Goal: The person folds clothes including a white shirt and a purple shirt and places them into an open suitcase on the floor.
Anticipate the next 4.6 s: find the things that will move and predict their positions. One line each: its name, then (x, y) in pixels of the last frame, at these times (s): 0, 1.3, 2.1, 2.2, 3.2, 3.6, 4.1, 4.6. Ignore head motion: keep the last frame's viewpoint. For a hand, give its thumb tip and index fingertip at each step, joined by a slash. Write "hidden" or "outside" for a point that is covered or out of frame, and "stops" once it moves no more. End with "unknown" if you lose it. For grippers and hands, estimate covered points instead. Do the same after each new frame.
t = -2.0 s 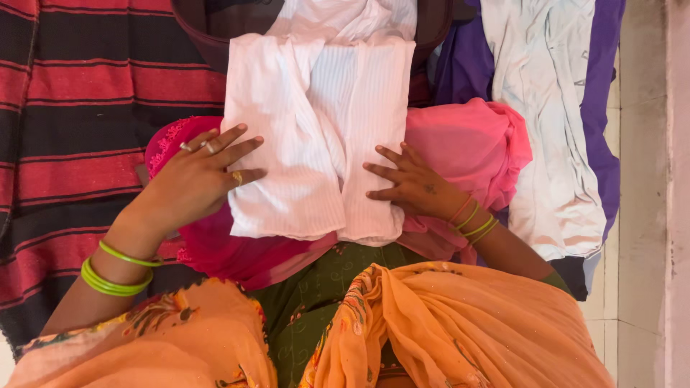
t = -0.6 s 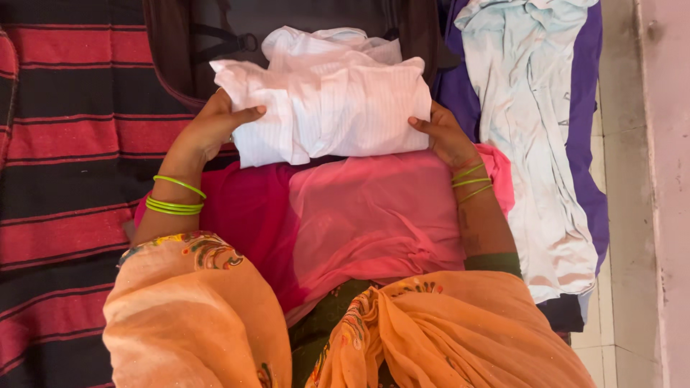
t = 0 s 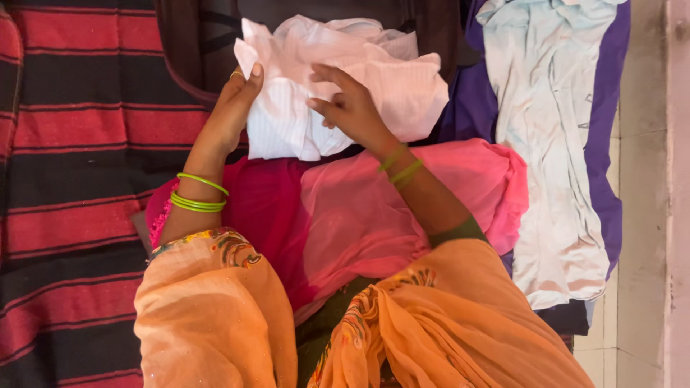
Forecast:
white striped button-up shirt: (340, 92) (342, 92) (343, 93) (345, 92) (340, 96) (338, 97) (354, 91) (355, 172)
left hand: (258, 66)/(264, 80) (246, 116)/(252, 91) (248, 118)/(253, 92) (249, 118)/(254, 92) (253, 103)/(251, 104) (236, 83)/(216, 69) (199, 127)/(199, 96) (224, 254)/(244, 204)
right hand: (313, 106)/(313, 78) (452, 123)/(451, 107) (450, 153)/(457, 128) (451, 153)/(458, 126) (415, 114)/(410, 110) (428, 102)/(439, 94) (502, 127)/(524, 102) (490, 225)/(468, 191)

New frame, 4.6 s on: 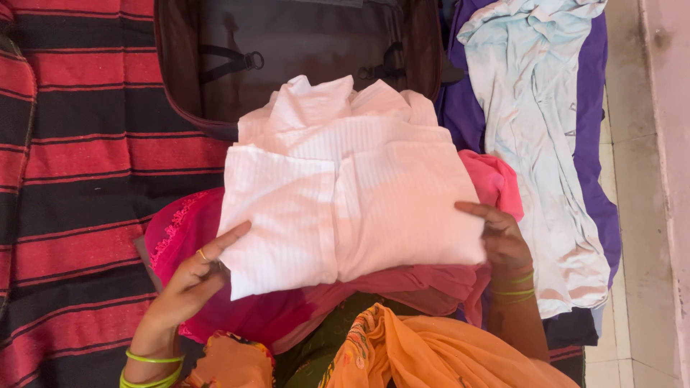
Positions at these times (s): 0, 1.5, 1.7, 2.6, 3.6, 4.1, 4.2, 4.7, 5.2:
white striped button-up shirt: (347, 194) (335, 122) (340, 122) (349, 108) (366, 197) (359, 190) (357, 178) stops
left hand: (223, 280)/(241, 230) (245, 103)/(244, 98) (263, 116)/(249, 95) (258, 87)/(249, 73) (304, 237)/(298, 189) (293, 184)/(297, 173) (284, 169)/(289, 156) (307, 224)/(311, 213) (292, 202)/(302, 184)
right hand: (481, 240)/(458, 207) (439, 86)/(434, 73) (434, 107)/(446, 74) (441, 87)/(463, 45) (445, 207)/(432, 186) (420, 175)/(409, 164) (425, 151)/(417, 138) (427, 193)/(413, 185) (436, 183)/(419, 170)

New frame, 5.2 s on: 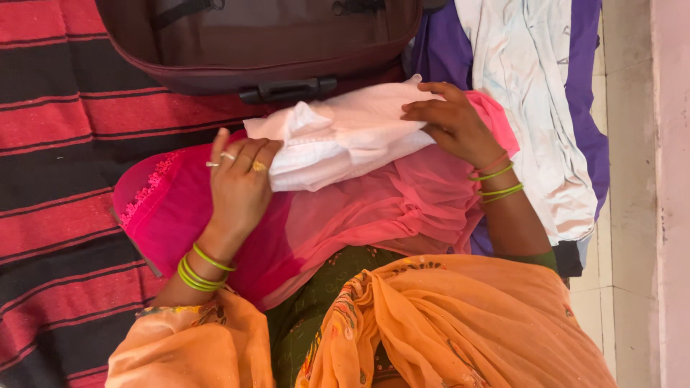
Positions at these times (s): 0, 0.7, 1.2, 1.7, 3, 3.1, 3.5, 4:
white striped button-up shirt: (340, 135) (342, 129) (316, 97) outside outside outside outside outside
left hand: (269, 159)/(278, 138) (290, 175)/(293, 133) (209, 119)/(214, 85) outside (223, 34)/(218, 34) outside outside outside
right hand: (426, 131)/(407, 117) (401, 132)/(386, 120) (428, 96)/(408, 73) outside outside outside outside (271, 16)/outside

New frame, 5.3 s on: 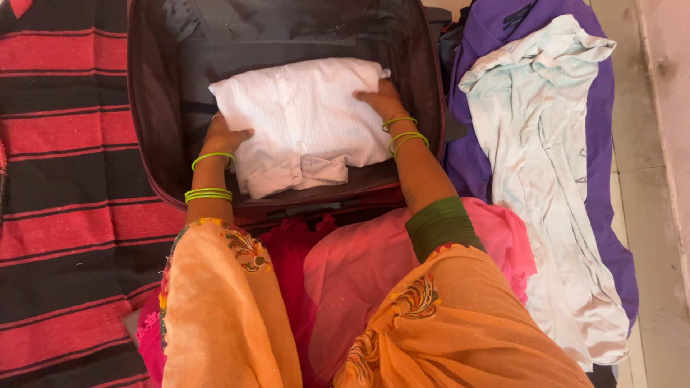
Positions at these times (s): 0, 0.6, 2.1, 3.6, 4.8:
white striped button-up shirt: (304, 124) (310, 123) (343, 94) (345, 142) (345, 142)
pale blue-white T-shirt: (539, 185) (539, 185) (539, 185) (552, 205) (440, 275)
left hand: (253, 131)/(238, 113) (247, 124)/(222, 101) (394, 160)/(403, 142) (313, 201)/(318, 190) (289, 226)/(303, 214)
right hand: (354, 94)/(362, 85) (365, 92)/(392, 36) (466, 116)/(465, 112) (489, 120)/(495, 113) (392, 217)/(405, 198)

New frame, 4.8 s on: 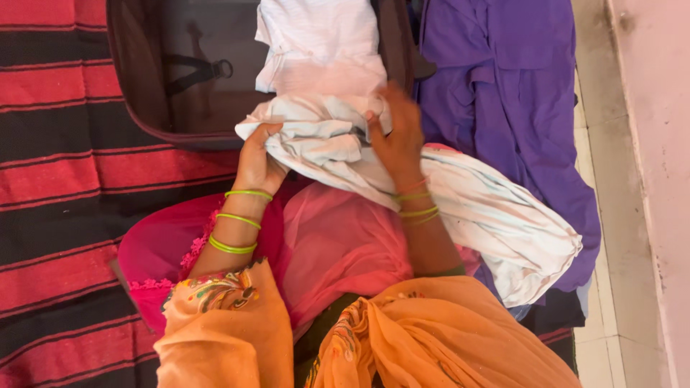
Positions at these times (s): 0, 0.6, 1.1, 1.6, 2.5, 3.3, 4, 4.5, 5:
pale blue-white T-shirt: (415, 172) (372, 166) (199, 250) (310, 113) (329, 151) (319, 138) (312, 195) (308, 174) (307, 158)
left hand: (275, 128)/(288, 119) (239, 135)/(214, 103) (235, 232)/(240, 210) outside (234, 137)/(250, 139) (266, 226)/(275, 204) (206, 343)/(208, 327) (202, 83)/(189, 71) (221, 110)/(203, 95)
right hand: (371, 115)/(382, 95) (416, 98)/(423, 88) (411, 207)/(404, 194) outside (374, 146)/(365, 134) (422, 182)/(393, 151) (439, 267)/(410, 227) (393, 34)/(388, 32) (370, 68)/(375, 59)

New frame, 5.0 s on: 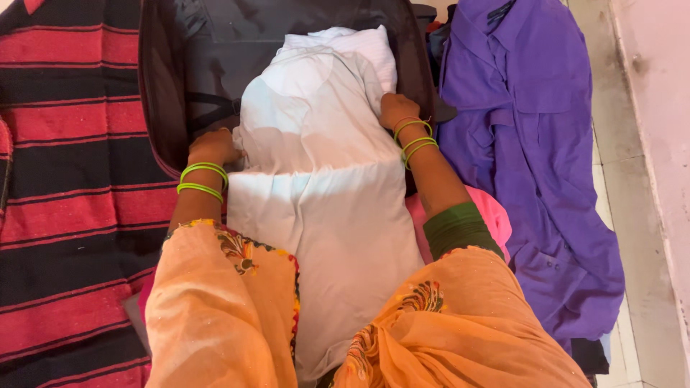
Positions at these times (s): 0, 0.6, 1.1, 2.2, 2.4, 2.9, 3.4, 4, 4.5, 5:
pale blue-white T-shirt: (321, 199) (321, 196) (338, 196) (340, 198) (339, 197) (349, 190) (335, 201) (337, 200) (333, 195) (333, 196)
left hand: (241, 154)/(224, 140) (206, 99)/(164, 71) (270, 154)/(261, 141) (315, 135)/(312, 110) (332, 143)/(339, 105) (339, 61)/(339, 51) (304, 93)/(307, 75) (294, 114)/(309, 97) (283, 117)/(288, 101) (286, 87)/(288, 75)
right hand: (384, 115)/(388, 106) (441, 43)/(449, 37) (452, 36)/(462, 31) (398, 139)/(409, 131) (400, 138)/(408, 136) (392, 120)/(401, 103) (379, 208)/(382, 182) (365, 75)/(363, 61) (336, 83)/(332, 73) (308, 112)/(308, 73)

